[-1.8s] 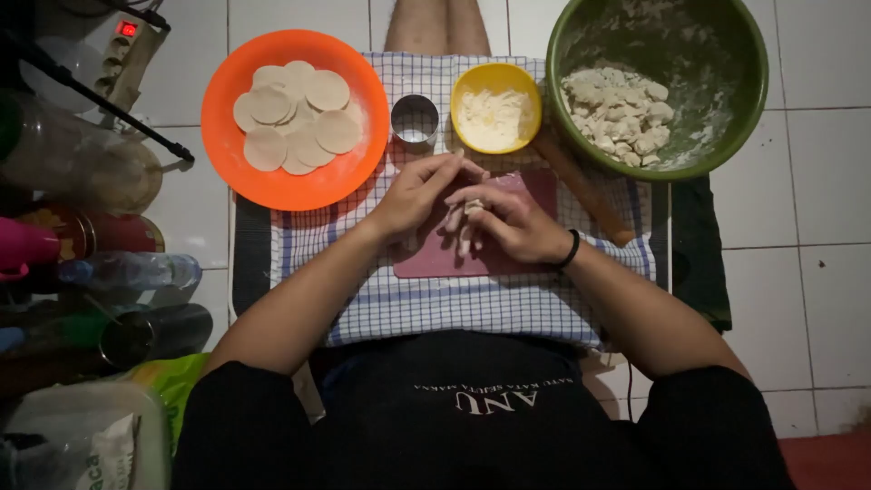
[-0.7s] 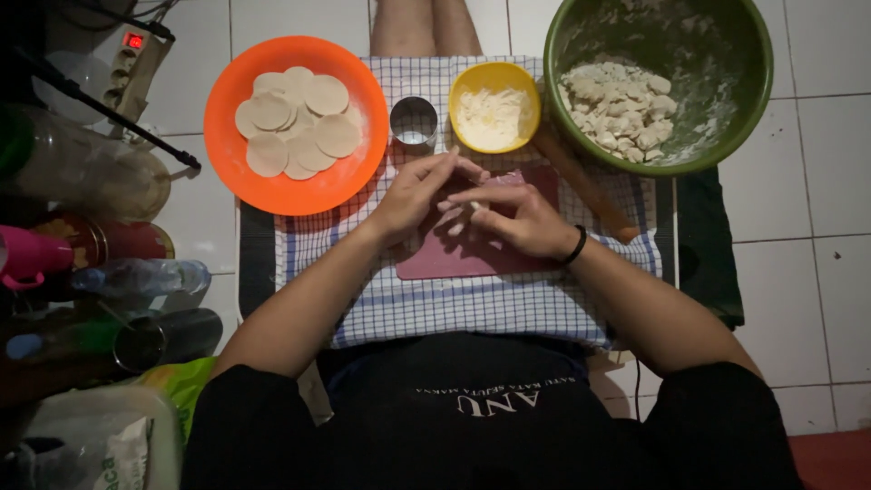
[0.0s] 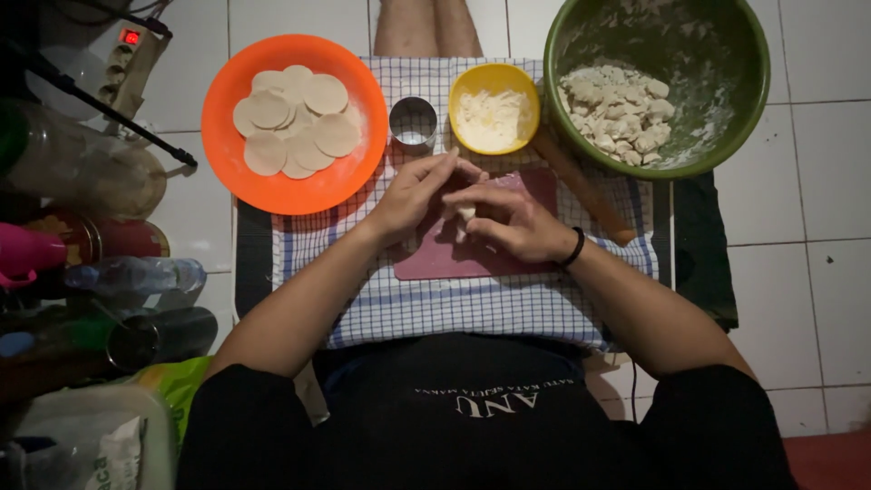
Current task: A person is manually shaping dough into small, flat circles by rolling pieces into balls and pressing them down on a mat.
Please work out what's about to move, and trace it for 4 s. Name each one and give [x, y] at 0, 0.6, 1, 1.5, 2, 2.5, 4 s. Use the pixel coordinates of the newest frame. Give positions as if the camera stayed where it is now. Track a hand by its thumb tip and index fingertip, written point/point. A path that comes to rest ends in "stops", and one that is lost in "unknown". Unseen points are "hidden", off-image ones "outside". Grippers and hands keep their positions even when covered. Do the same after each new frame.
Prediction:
right hand: [467, 228]/[446, 201] [463, 232]/[448, 197] [466, 222]/[452, 221] [458, 231]/[448, 210] [469, 221]/[459, 225] [471, 215]/[451, 208] [464, 224]/[449, 202]

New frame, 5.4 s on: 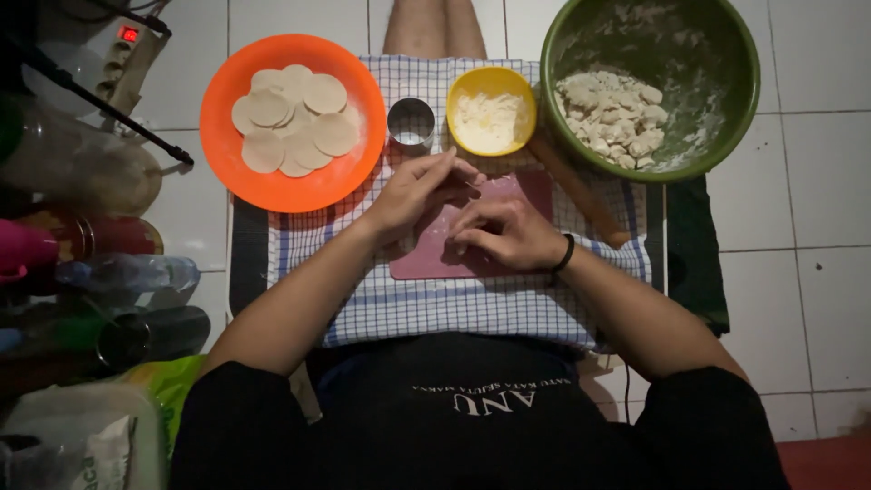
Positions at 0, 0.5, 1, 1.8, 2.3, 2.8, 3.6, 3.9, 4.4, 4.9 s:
small piece of white dough: hidden hidden [463, 220] hidden hidden [481, 206] [472, 210] [468, 211] [479, 207] [486, 201]
right hand: [457, 237]/[453, 239] [457, 245]/[454, 240] [458, 227]/[443, 213] [475, 227]/[506, 260] [451, 209]/[432, 194] [464, 214]/[447, 183] [483, 208]/[496, 248] [456, 224]/[439, 215] [464, 217]/[447, 206] [467, 204]/[453, 201]

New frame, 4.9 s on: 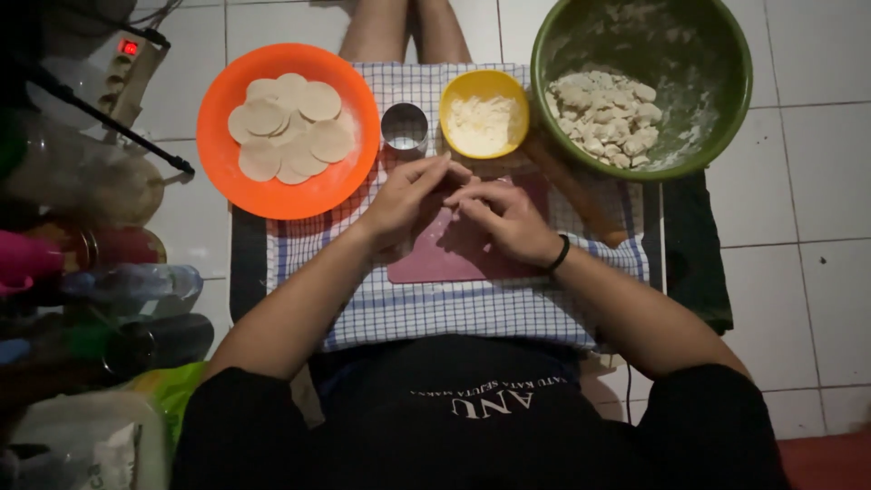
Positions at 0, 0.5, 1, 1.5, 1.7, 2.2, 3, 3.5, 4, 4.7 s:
right hand: [462, 207]/[449, 205] [461, 213]/[442, 224] [462, 216]/[458, 241] [462, 218]/[445, 213] [463, 206]/[436, 191] [475, 209]/[476, 245] [468, 211]/[452, 215] [462, 213]/[444, 206] [484, 197]/[494, 250] [452, 210]/[436, 203]

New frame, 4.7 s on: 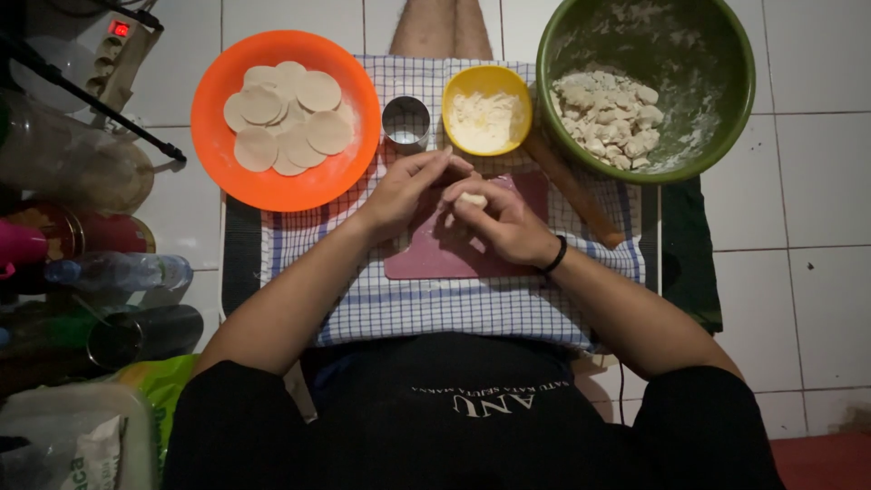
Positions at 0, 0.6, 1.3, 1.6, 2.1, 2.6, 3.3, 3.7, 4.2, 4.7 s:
small piece of white dough: [472, 201] hidden hidden [465, 193] [455, 179] [454, 169] [463, 186] [462, 192] [460, 183] [457, 173]
left hand: [442, 153]/[468, 167] [437, 155]/[462, 165] [437, 157]/[462, 162] [439, 153]/[460, 159] [439, 136]/[459, 139] [443, 140]/[464, 136] [429, 139]/[459, 136] [429, 139]/[457, 143] [430, 138]/[458, 143] [465, 201]/[469, 151]
right hand: [457, 205]/[442, 197] [456, 208]/[431, 194] [475, 207]/[483, 250] [465, 195]/[453, 193] [450, 179]/[436, 177] [453, 192]/[440, 171] [475, 175]/[451, 186] [458, 187]/[441, 201] [463, 188]/[480, 229] [474, 177]/[443, 170]

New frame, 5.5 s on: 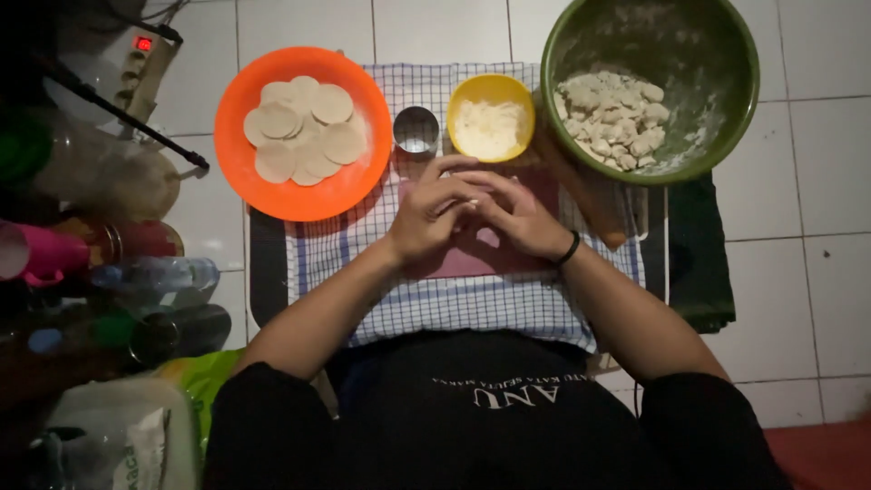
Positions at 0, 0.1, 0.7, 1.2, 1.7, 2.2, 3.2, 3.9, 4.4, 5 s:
left hand: [480, 204]/[486, 200] [483, 212]/[488, 201] [485, 212]/[495, 193] [471, 207]/[494, 187] [477, 196]/[491, 188] [478, 208]/[491, 183] [482, 233]/[490, 187] [468, 197]/[476, 184] [465, 198]/[488, 186] [467, 208]/[472, 197]
right hand: [473, 199]/[456, 176] [467, 207]/[456, 168] [482, 198]/[465, 163] [477, 208]/[467, 162] [479, 195]/[463, 154] [481, 190]/[470, 164] [473, 200]/[460, 165] [481, 198]/[470, 153] [482, 196]/[470, 162] [474, 200]/[460, 173]

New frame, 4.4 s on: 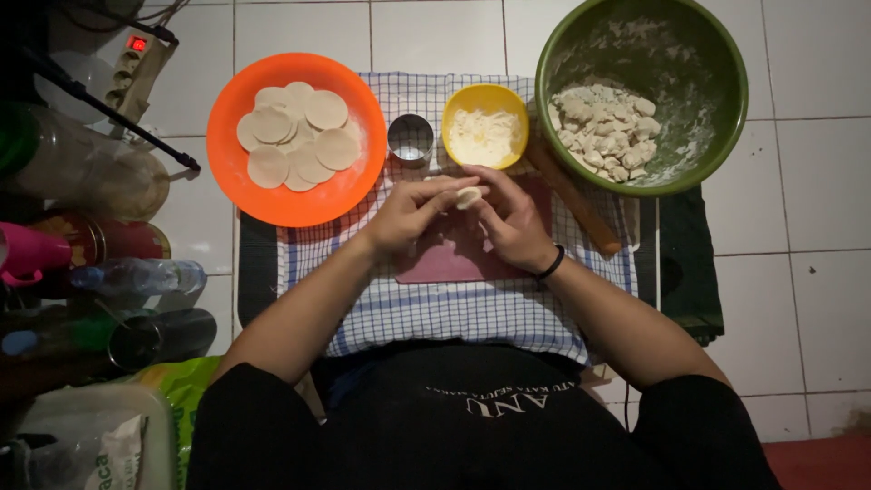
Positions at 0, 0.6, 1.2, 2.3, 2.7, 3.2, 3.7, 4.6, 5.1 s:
small piece of white dough: [467, 197] [456, 205] [453, 202] [464, 215] [466, 210] [459, 212] [459, 215] [470, 219] [464, 213]
left hand: [461, 200]/[484, 189] [463, 211]/[468, 201] [462, 205]/[467, 179] [450, 177]/[461, 188] [453, 174]/[458, 194] [448, 162]/[453, 191] [453, 168]/[459, 193] [446, 166]/[456, 189] [442, 164]/[453, 187]
right hand: [478, 199]/[467, 165] [470, 203]/[456, 177] [452, 224]/[450, 187] [457, 219]/[446, 203] [462, 213]/[449, 210] [452, 214]/[436, 199] [461, 215]/[440, 215] [454, 220]/[447, 227] [456, 218]/[445, 223]

